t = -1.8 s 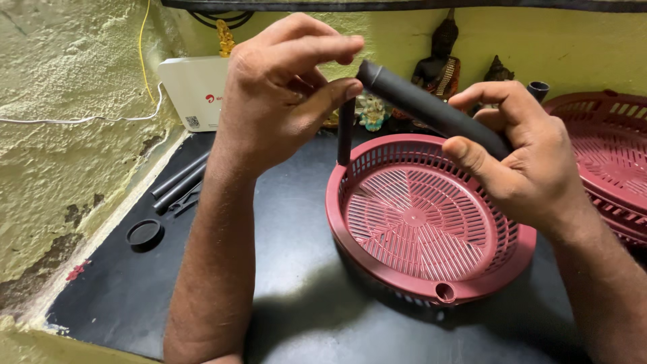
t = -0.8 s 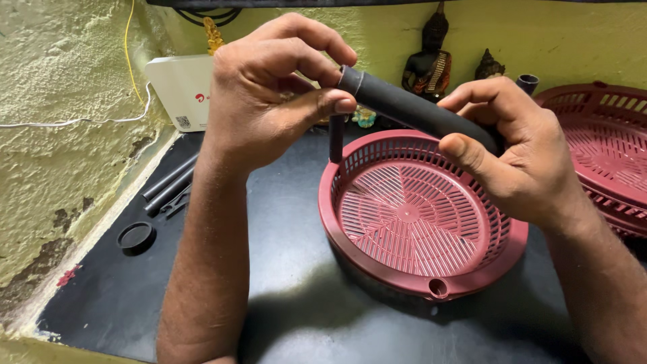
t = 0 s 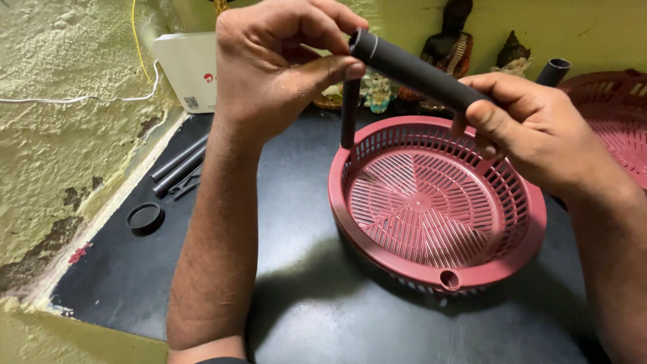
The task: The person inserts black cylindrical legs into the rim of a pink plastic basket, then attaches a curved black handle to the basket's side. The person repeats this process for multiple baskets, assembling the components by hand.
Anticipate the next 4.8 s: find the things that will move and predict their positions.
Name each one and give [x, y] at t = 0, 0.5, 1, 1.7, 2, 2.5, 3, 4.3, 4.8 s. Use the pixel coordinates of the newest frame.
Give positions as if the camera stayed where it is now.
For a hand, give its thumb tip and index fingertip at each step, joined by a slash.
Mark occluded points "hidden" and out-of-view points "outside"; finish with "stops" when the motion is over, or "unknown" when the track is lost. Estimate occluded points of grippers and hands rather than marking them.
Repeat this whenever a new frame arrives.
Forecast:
black plastic tube leg: [425, 79] [427, 92] [464, 96] [470, 96] [451, 97] [288, 166] [175, 213] stops
black plastic tube leg: [180, 172] [180, 172] [180, 172] [180, 172] [180, 172] [180, 172] [152, 191] [389, 60] [435, 88]
left hand: [357, 62]/[344, 47] [367, 81]/[362, 62] [339, 105]/[332, 100] [447, 131]/[472, 71] [447, 137]/[467, 85] [250, 110]/[253, 88] [203, 146]/[188, 134] [342, 9]/outside [332, 17]/[320, 38]
right hand: [471, 112]/[454, 97] [461, 127]/[458, 91] [498, 92]/[514, 57] [472, 116]/[497, 54] [453, 136]/[485, 46] [359, 176]/[345, 121] [345, 167]/[335, 113] [456, 118]/[437, 72] [526, 117]/[513, 60]

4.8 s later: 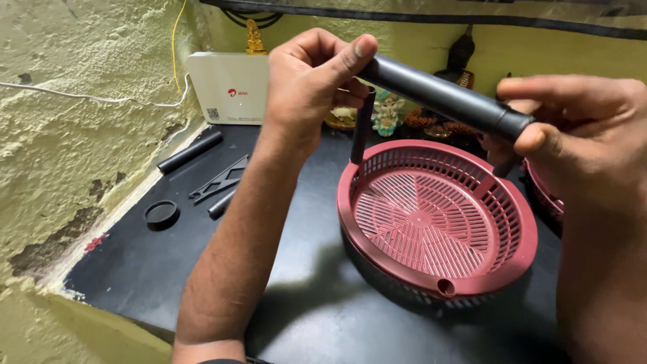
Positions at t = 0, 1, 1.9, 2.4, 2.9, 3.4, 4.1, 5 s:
black plastic tube leg: [445, 97] [435, 63] [393, 123] [374, 129] [369, 129] [373, 129] [375, 117] [370, 96]
left hand: [362, 43]/[348, 60] [373, 65]/[365, 50] [440, 154]/[433, 121] [432, 155]/[429, 117] [422, 152]/[426, 121] [427, 161]/[434, 124] [418, 132]/[436, 114] [431, 142]/[428, 85]
right hand: [520, 136]/[512, 89] [525, 69]/[517, 63] [459, 122]/[461, 106] [454, 126]/[459, 118] [446, 132]/[456, 124] [459, 142]/[459, 135] [468, 127]/[468, 132] [351, 227]/[367, 230]

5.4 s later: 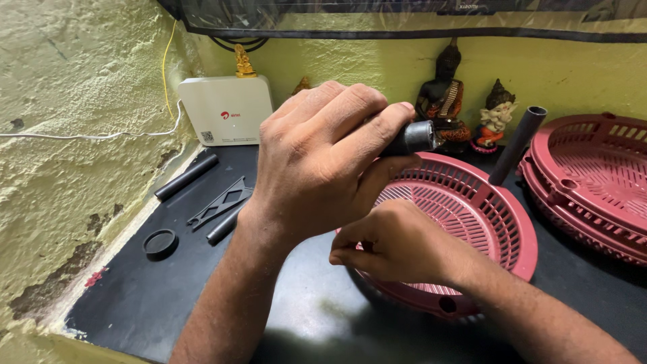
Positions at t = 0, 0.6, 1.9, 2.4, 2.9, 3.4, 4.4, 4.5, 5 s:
black plastic tube leg: [354, 138] [352, 142] [419, 162] [420, 175] [446, 161] [453, 159] [431, 112] [412, 141] [530, 282]
round pink plastic basket: [436, 233] [436, 233] [436, 233] [436, 233] [436, 233] [436, 233] [436, 233] [441, 227] [421, 214]
left hand: [424, 167]/[407, 111] [393, 170]/[408, 118] [380, 166]/[385, 149] [379, 174]/[396, 156] [386, 145]/[396, 135] [392, 147]/[398, 130] [385, 288]/[395, 247] [381, 289]/[386, 245] [415, 342]/[423, 287]
right hand: [337, 263]/[339, 256] [339, 248]/[328, 226] [400, 178]/[401, 138] [423, 203]/[416, 160] [434, 191]/[432, 150] [454, 192]/[445, 141] [461, 143]/[452, 98] [432, 174]/[431, 134] [558, 277]/[575, 226]

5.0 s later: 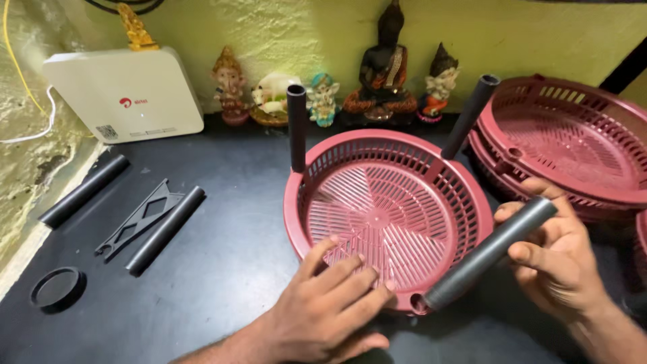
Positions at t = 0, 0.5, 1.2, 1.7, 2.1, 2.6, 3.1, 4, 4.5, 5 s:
black plastic tube leg: [487, 254] [481, 217] [489, 246] [467, 263] [455, 268] [427, 258] [423, 264] [416, 259] [417, 258] [414, 253]
round pink plastic basket: [387, 218] [385, 216] [372, 213] [371, 210] [372, 211] [379, 213] [384, 212] [386, 212] [382, 211] [380, 210]
left hand: [391, 346]/[393, 286] [401, 318]/[391, 281] [393, 314]/[361, 283] [393, 313]/[361, 285] [395, 315]/[362, 286] [396, 319]/[367, 286] [395, 318]/[371, 284] [395, 316]/[370, 283] [393, 312]/[367, 285] [392, 309]/[365, 278]
right hand: [513, 246]/[522, 193] [524, 207]/[508, 163] [476, 264]/[520, 205] [446, 283]/[502, 217] [429, 289]/[466, 219] [414, 298]/[403, 248] [405, 304]/[387, 277] [398, 300]/[389, 253] [395, 300]/[396, 263] [399, 299]/[386, 260]

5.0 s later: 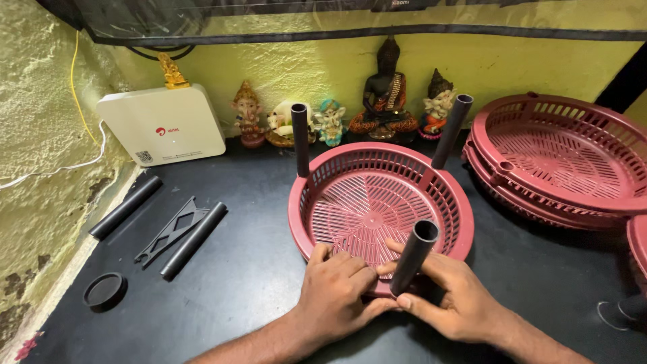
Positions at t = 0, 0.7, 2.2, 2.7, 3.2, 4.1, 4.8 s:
black plastic tube leg: [413, 257] [403, 257] [413, 250] [417, 254] [426, 253] [431, 255] [420, 251]
round pink plastic basket: [380, 217] [380, 217] [370, 216] [367, 211] [366, 209] [365, 212] [363, 214]
left hand: [396, 310]/[370, 281] [396, 309]/[369, 284] [404, 307]/[375, 281] [404, 302]/[378, 284] [407, 302]/[380, 286] stops
right hand: [402, 299]/[389, 264] [402, 288]/[386, 246] [425, 293]/[419, 240] [438, 269]/[398, 242] [439, 265]/[444, 243] [460, 263]/[428, 234] [436, 269]/[430, 246]

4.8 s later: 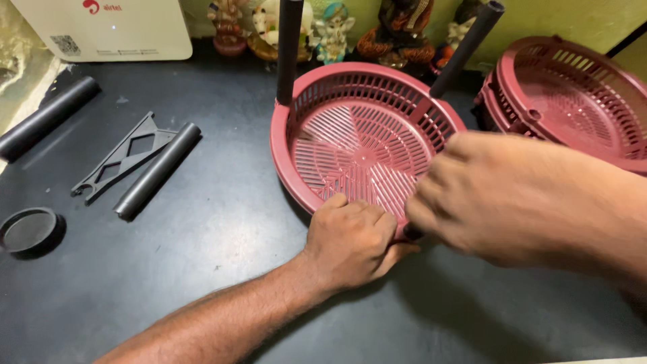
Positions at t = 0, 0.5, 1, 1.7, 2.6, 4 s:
black plastic tube leg: [442, 202] [446, 210] [447, 206] [442, 206] [446, 176] [435, 176]
left hand: [412, 251]/[380, 235] [411, 255]/[380, 237] [409, 254]/[380, 237] [404, 256]/[374, 238] [393, 238]/[379, 224] [509, 166]/[468, 184]
right hand: [456, 223]/[453, 197] [464, 212]/[455, 187] [458, 235]/[482, 227] [450, 212]/[463, 188] [488, 260]/[513, 239] [398, 226]/[402, 195]

